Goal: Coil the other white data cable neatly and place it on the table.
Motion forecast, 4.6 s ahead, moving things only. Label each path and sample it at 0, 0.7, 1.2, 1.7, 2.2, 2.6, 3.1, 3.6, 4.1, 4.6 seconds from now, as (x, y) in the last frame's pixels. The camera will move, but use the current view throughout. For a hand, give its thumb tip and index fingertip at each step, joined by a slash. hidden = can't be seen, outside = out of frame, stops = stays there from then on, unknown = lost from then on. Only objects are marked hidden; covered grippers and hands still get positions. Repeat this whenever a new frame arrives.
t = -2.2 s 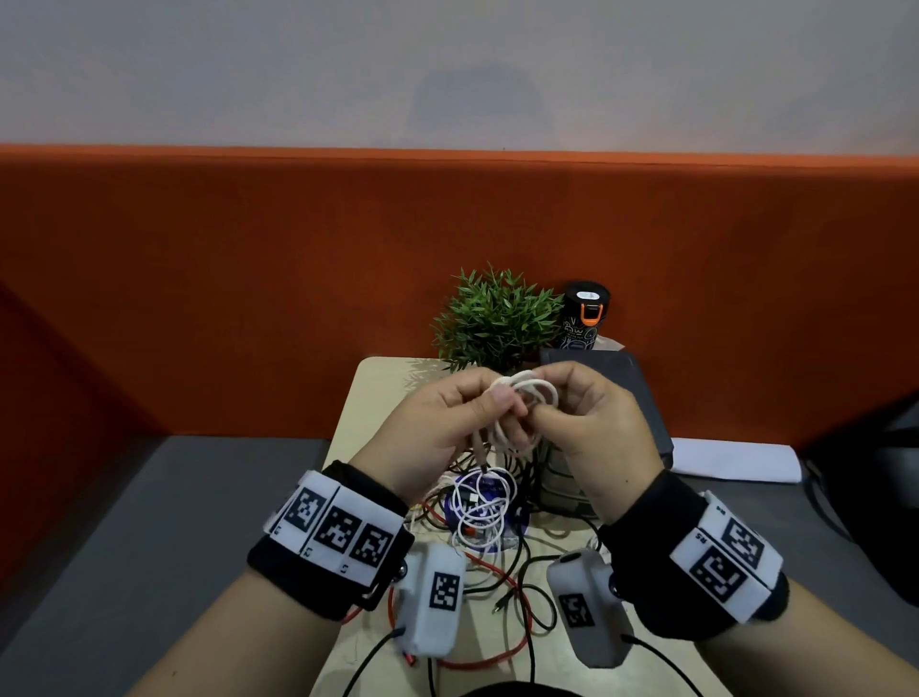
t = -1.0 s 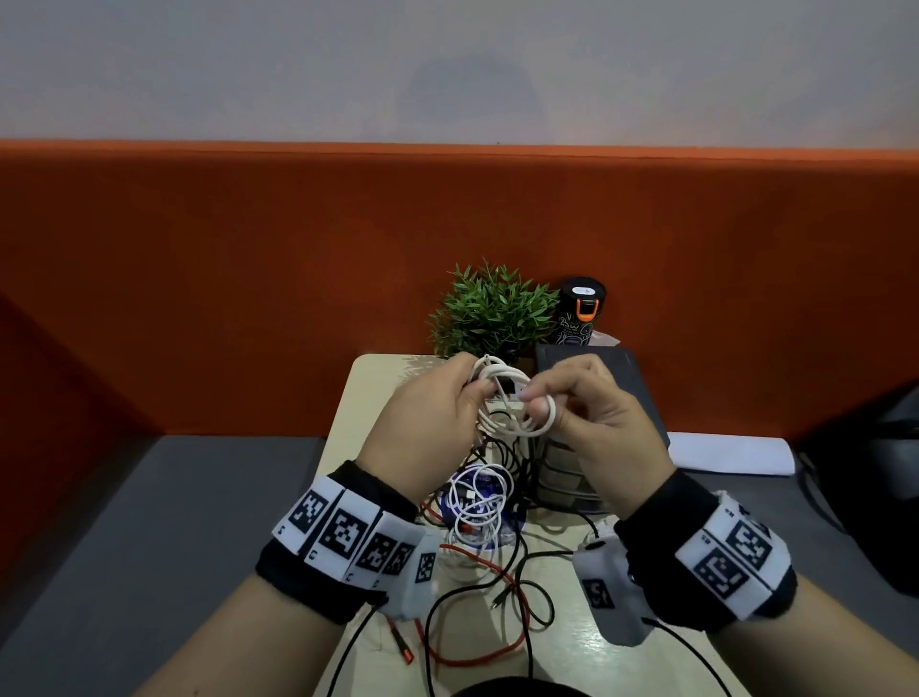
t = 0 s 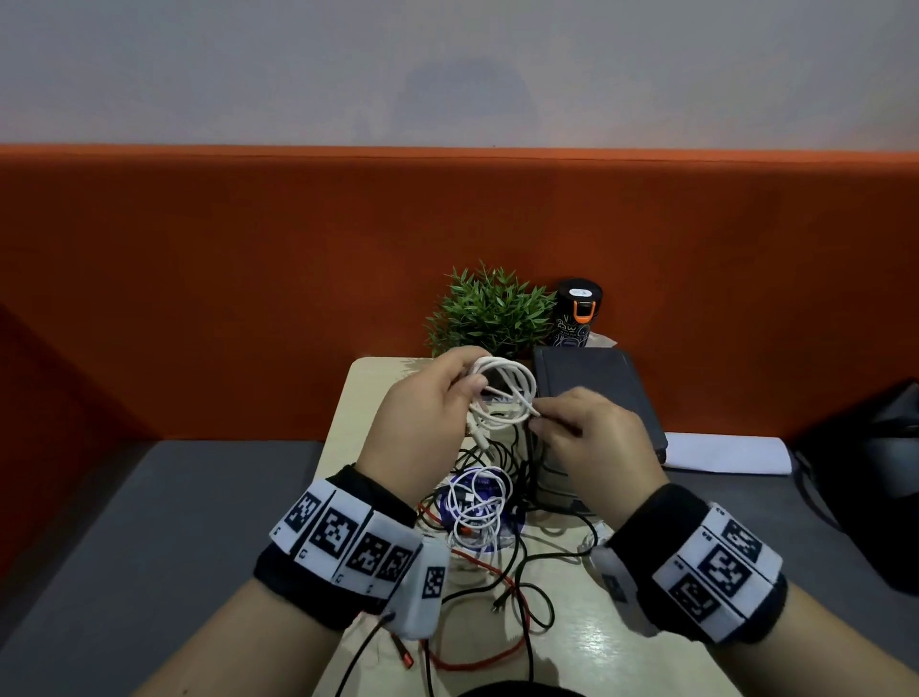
white data cable: (503, 394) (516, 399) (519, 400) (495, 393) (504, 395) (534, 393) (553, 398) (537, 405) (542, 414) (543, 397)
left hand: (480, 372)/(500, 359) (494, 378)/(524, 364) (487, 374)/(511, 362) (462, 357)/(482, 346) (473, 358)/(496, 354) (497, 372)/(519, 351) (512, 389)/(529, 365) (503, 383)/(515, 352) (520, 404)/(517, 402) (469, 377)/(474, 380)
right hand: (535, 418)/(524, 404) (511, 405)/(496, 406) (499, 433)/(511, 422) (483, 474)/(482, 488) (500, 480)/(490, 475) (510, 445)/(496, 391) (521, 413)/(542, 360) (529, 425)/(513, 427) (543, 407)/(517, 426) (553, 396)/(542, 424)

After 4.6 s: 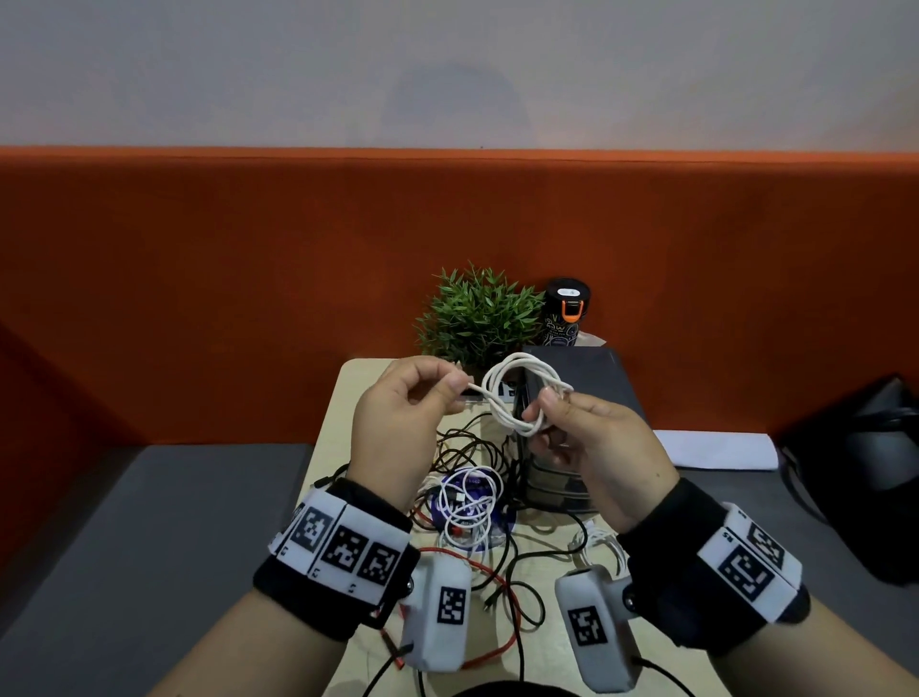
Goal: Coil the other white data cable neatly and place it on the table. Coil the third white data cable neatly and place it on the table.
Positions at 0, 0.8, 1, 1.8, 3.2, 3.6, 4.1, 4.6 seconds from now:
white data cable: (521, 392) (517, 419) (523, 422) (559, 513) (589, 558) stops
white data cable: (468, 504) (468, 504) (468, 504) (468, 504) (503, 507) (497, 482) (490, 450) (465, 459)
left hand: (456, 376)/(461, 379) (492, 393)/(498, 398) (500, 402)/(499, 406) (491, 492)/(489, 487) (446, 470)/(465, 468) (468, 456)/(486, 439) (441, 418)/(434, 439) (356, 356)/(358, 370)
right hand: (539, 394)/(528, 422) (523, 420)/(511, 431) (525, 410)/(527, 450) (565, 507)/(560, 505) (542, 487)/(529, 451) (509, 434)/(500, 453) (580, 378)/(563, 391) (569, 414)/(552, 411)

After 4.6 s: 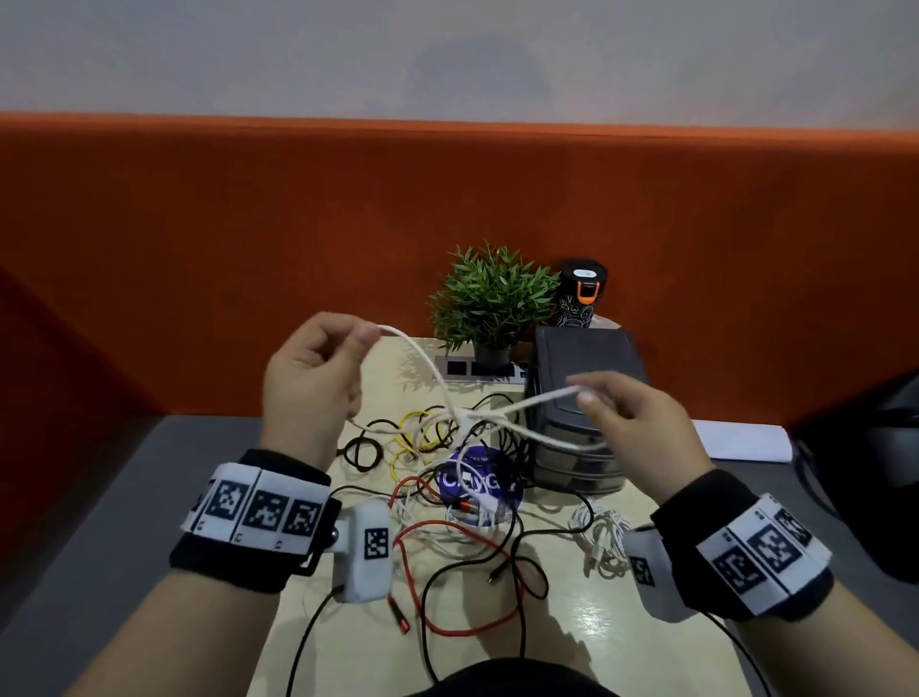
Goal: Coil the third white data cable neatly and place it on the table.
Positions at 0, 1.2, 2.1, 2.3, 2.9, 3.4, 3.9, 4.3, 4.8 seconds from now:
white data cable: (477, 415) (516, 413) (508, 429) (521, 405) (518, 410) (544, 343) (517, 390) (498, 373) (480, 403)
left hand: (369, 324)/(371, 338) (469, 395)/(474, 343) (495, 367)/(491, 410) (477, 384)/(476, 425) (469, 400)/(477, 414) (490, 456)/(512, 447) (515, 379)/(523, 403) (478, 344)/(515, 331) (470, 404)/(515, 361)
right hand: (581, 391)/(563, 388) (584, 351)/(554, 369) (516, 374)/(501, 388) (601, 326)/(583, 341) (560, 383)/(567, 293) (584, 321)/(559, 347) (531, 353)/(516, 380) (477, 414)/(465, 421) (462, 449)/(485, 457)

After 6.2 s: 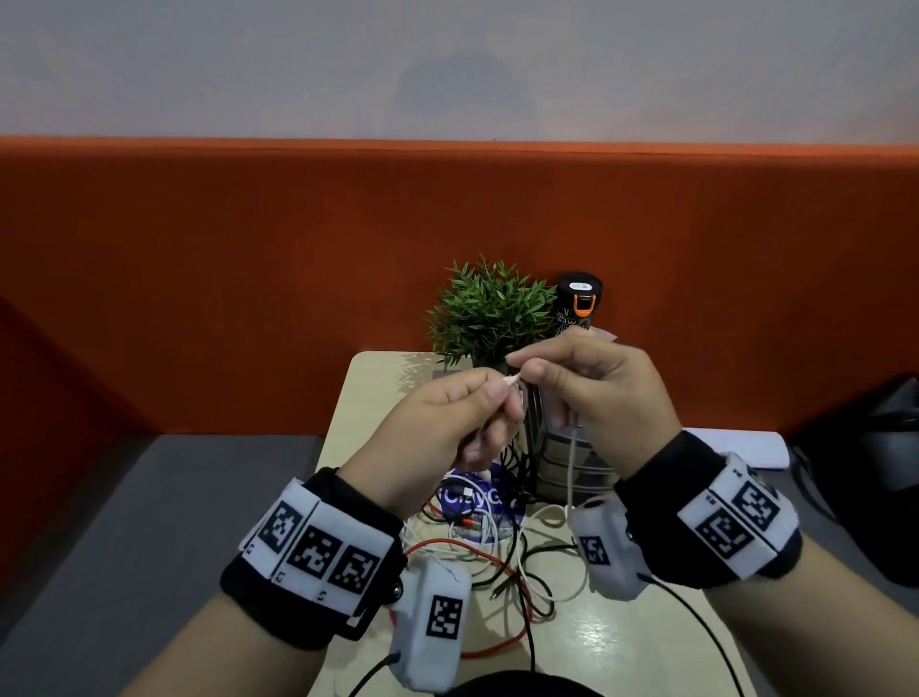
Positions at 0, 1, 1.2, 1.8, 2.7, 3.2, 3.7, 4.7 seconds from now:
white data cable: (520, 395) (509, 429) (521, 433) (489, 403) (503, 415) (488, 394) (465, 410) (488, 401)
left hand: (507, 381)/(521, 417) (499, 405)/(511, 431) (500, 391)/(527, 467) (481, 378)/(519, 392) (493, 391)/(513, 432) (461, 368)/(494, 400) (467, 384)/(480, 405) (442, 385)/(448, 423)
right hand: (526, 363)/(512, 355) (478, 450)/(497, 461) (509, 424)/(508, 431) (495, 417)/(470, 418) (506, 409)/(502, 410) (494, 401)/(474, 418) (482, 501)/(467, 512) (587, 334)/(587, 321)

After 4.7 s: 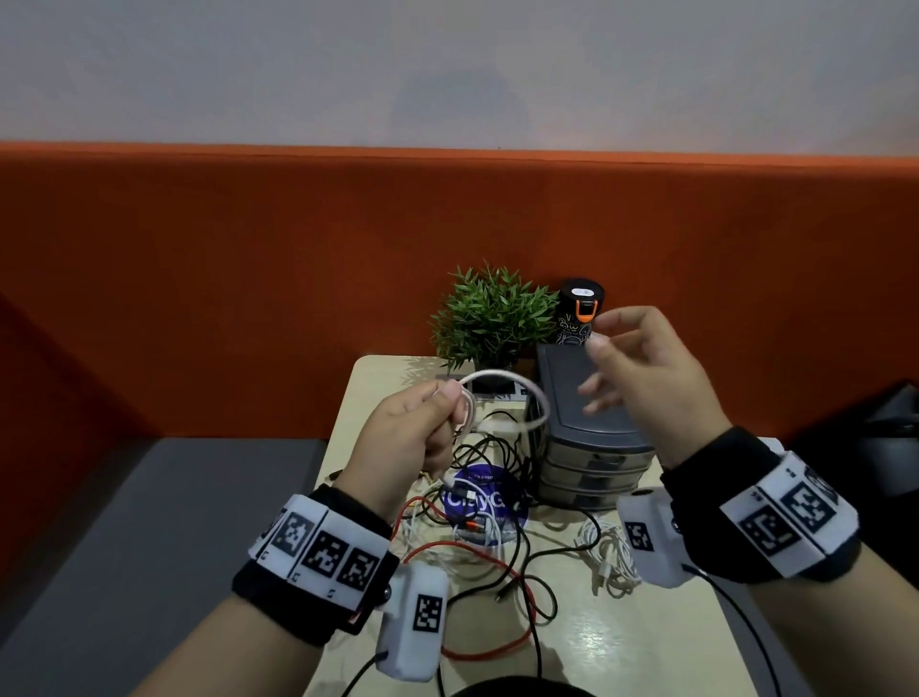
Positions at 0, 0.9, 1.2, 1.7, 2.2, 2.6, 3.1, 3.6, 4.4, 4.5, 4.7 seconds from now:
white data cable: (495, 402) (501, 413) (511, 407) (519, 425) (511, 413) (523, 428) (502, 420) (505, 395) (530, 415) stops
left hand: (450, 386)/(457, 424) (481, 383)/(492, 424) (503, 403)/(511, 415) (504, 410)/(519, 413) (493, 401)/(498, 407) (500, 416)/(501, 408) (487, 402)/(482, 397) (488, 383)/(499, 378) (511, 403)/(528, 408) (512, 399)/(529, 403) (509, 388)/(533, 389)
right hand: (592, 337)/(593, 325) (488, 418)/(470, 415) (514, 399)/(504, 405) (536, 431)/(517, 398) (519, 428)/(534, 424) (550, 449)/(534, 435) (520, 463)/(508, 471) (533, 467)/(496, 432) (526, 426)/(515, 401) (529, 420)/(516, 403) (533, 417)/(516, 412)

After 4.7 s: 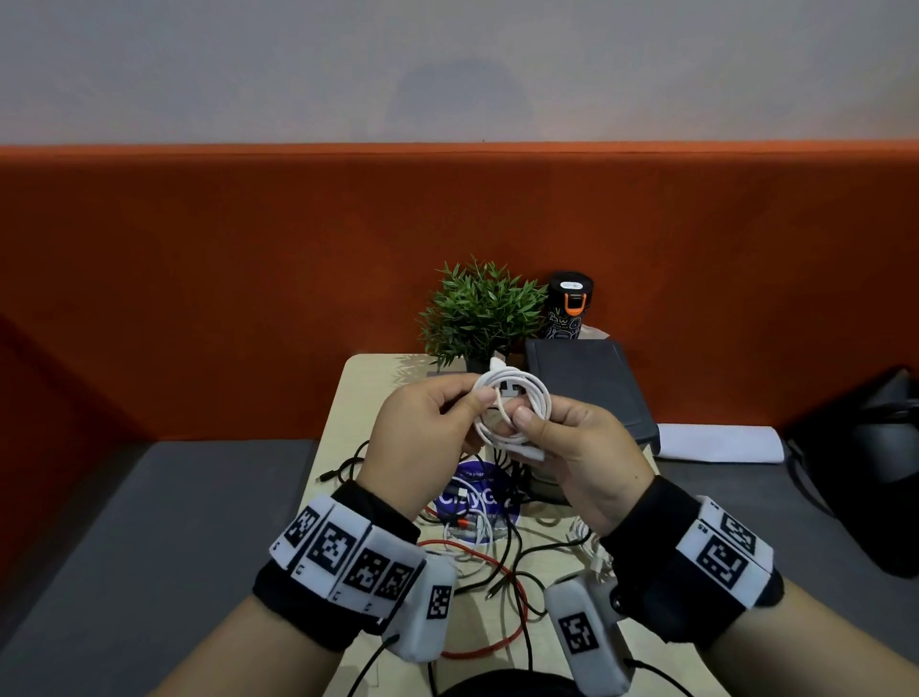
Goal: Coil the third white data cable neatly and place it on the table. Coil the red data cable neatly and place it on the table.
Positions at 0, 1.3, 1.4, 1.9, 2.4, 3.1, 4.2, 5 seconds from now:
white data cable: (511, 407) (520, 430) (521, 427) (502, 413) (513, 415) (486, 435) (526, 501) (610, 609)
left hand: (488, 387)/(512, 386) (495, 430)/(490, 441) (499, 438)/(495, 445) (458, 402)/(464, 368) (474, 424)/(518, 414) (493, 412)/(504, 397) (498, 485)/(509, 459) (446, 606)/(451, 589)
right hand: (513, 415)/(496, 410) (532, 386)/(521, 430) (539, 384)/(528, 427) (532, 378)/(519, 426) (539, 373)/(521, 420) (511, 402)/(500, 443) (549, 495)/(542, 501) (640, 621)/(643, 613)

